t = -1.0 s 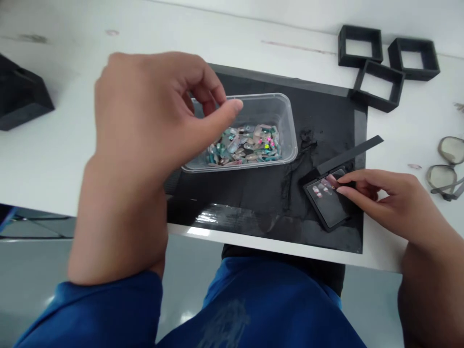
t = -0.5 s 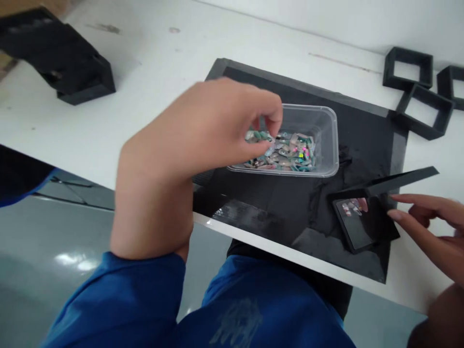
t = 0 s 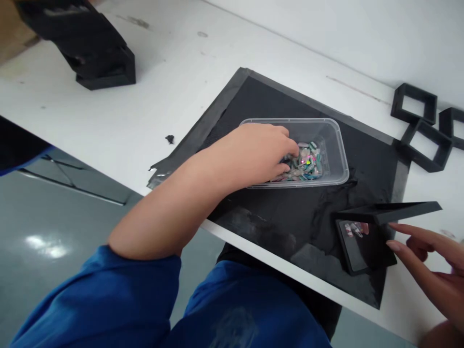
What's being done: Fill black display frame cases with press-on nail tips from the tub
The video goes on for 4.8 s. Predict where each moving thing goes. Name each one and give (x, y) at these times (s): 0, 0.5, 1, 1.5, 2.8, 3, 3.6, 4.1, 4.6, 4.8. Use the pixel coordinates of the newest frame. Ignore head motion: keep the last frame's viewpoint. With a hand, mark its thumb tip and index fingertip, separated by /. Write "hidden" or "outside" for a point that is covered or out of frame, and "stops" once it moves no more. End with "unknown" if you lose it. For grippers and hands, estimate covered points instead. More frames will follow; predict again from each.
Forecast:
clear plastic tub of nail tips: (296, 153) (296, 153) (296, 153) (296, 153) (296, 153) (296, 153) (288, 158) (290, 165) (291, 171) (291, 171)
left hand: (283, 164)/(291, 159) (276, 150)/(292, 149) (314, 132)/(302, 151) (318, 148)/(307, 159) (300, 159)/(294, 163) (296, 160)/(296, 163) (288, 167)/(287, 172) (299, 178)/(308, 182) (298, 184)/(309, 189) (296, 183)/(297, 188)

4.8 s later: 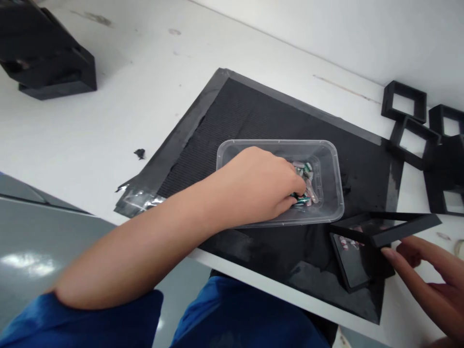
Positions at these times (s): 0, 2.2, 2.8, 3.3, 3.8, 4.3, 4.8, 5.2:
open hinged black display case: (363, 248) (363, 248) (362, 248) (362, 243) (381, 252) stops
pale pink glitter nail tip: hidden hidden (347, 185) hidden outside (417, 318) (396, 298) (413, 308)
right hand: (387, 260)/(395, 251) (387, 257)/(394, 251) (383, 251)/(388, 249) (391, 250)/(386, 229) (433, 289)/(422, 274) (419, 330)/(401, 316) (400, 318)/(383, 289) (407, 326)/(392, 295)

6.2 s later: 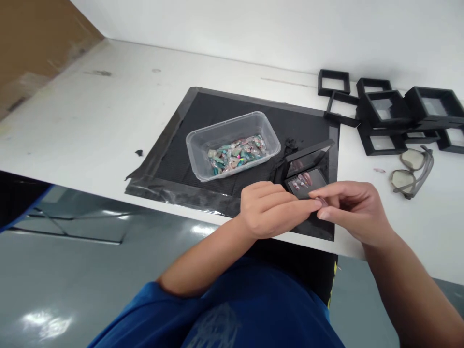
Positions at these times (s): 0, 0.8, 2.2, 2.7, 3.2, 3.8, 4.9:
pale pink glitter nail tip: (321, 202) (312, 193) (317, 187) (320, 186) (319, 188) (315, 183) (315, 184)
left hand: (312, 205)/(316, 203) (310, 223)/(309, 238) (317, 227)/(309, 237) (317, 227)/(307, 234) (317, 228)/(307, 234) (307, 214)/(305, 211) (312, 225)/(314, 228)
right hand: (317, 210)/(313, 196) (320, 196)/(313, 199) (325, 187)/(319, 191) (330, 190)/(319, 186) (328, 186)/(318, 186) (323, 180)/(315, 179) (321, 184)/(322, 181)

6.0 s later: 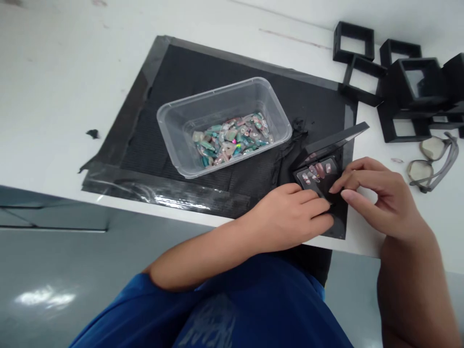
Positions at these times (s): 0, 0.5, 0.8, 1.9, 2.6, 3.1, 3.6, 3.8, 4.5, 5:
clear plastic tub of nail tips: (225, 127) (225, 127) (225, 127) (226, 123) (208, 111) (217, 112) (220, 117) (220, 115) (214, 109) (214, 109)
nail tip with magenta gem: hidden hidden hidden hidden hidden hidden hidden hidden (264, 82) (294, 168)
left hand: (322, 216)/(322, 219) (319, 217)/(321, 221) (284, 128)/(273, 132) (255, 124)/(254, 122) (238, 108)/(228, 119) (232, 115)/(241, 108) (234, 121)/(236, 130) (239, 113)/(239, 126) (264, 91)/(255, 102) (291, 195)/(262, 174)
right hand: (337, 191)/(347, 205) (340, 183)/(340, 198) (338, 184)/(336, 196) (358, 179)/(332, 180) (354, 179)/(330, 180) (349, 186)/(332, 183) (346, 188)/(330, 183) (347, 188)/(331, 183) (347, 186)/(330, 182) (393, 183)/(339, 181)

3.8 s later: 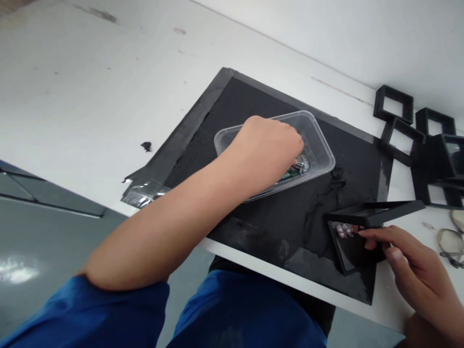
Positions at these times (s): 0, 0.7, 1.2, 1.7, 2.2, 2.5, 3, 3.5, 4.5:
nail tip with magenta gem: hidden (342, 156) (400, 281) (385, 330) (349, 259) (345, 256) (345, 268) (351, 274) (365, 292)
left hand: (289, 154)/(282, 163) (342, 164)/(329, 169) (402, 312)/(377, 286) outside/(370, 338) (343, 269)/(333, 266) (342, 265)/(325, 261) (345, 283)/(330, 273) (383, 302)/(342, 282) (377, 325)/(350, 303)
right hand: (382, 249)/(363, 237) (382, 247)/(362, 235) (447, 268)/(374, 239) outside/(375, 264) (359, 284)/(363, 261) (350, 264)/(354, 260) (347, 272)/(354, 274) (353, 272)/(359, 279) (359, 295)/(360, 288)

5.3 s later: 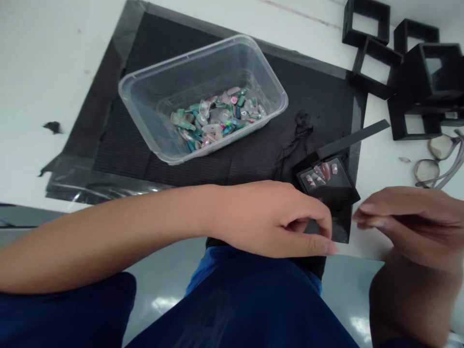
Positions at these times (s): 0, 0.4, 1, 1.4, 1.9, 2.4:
nail tip with magenta gem: (357, 217) (326, 204) (318, 205) (318, 205) (321, 195) (324, 202)
left hand: (336, 259)/(321, 256) (314, 251)/(303, 250) (299, 235)/(302, 243) (299, 239)/(299, 247) (311, 254)/(312, 265) (215, 72)/(227, 68)
right hand: (357, 217)/(363, 207) (333, 207)/(326, 209) (324, 215)/(318, 211) (321, 210)/(310, 201) (326, 206)/(316, 198) (347, 198)/(338, 192)

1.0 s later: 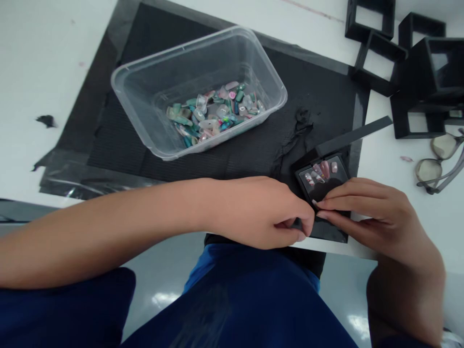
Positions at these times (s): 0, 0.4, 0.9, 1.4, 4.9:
nail tip with magenta gem: (317, 204) (317, 203) (320, 194) (323, 201) (323, 201)
left hand: (296, 234)/(300, 242) (296, 238)/(297, 246) (309, 254)/(309, 265) (211, 64)/(224, 61) unknown
right hand: (323, 213)/(317, 210) (320, 208)/(309, 199) (325, 205)/(315, 197) (346, 197)/(338, 191) unknown

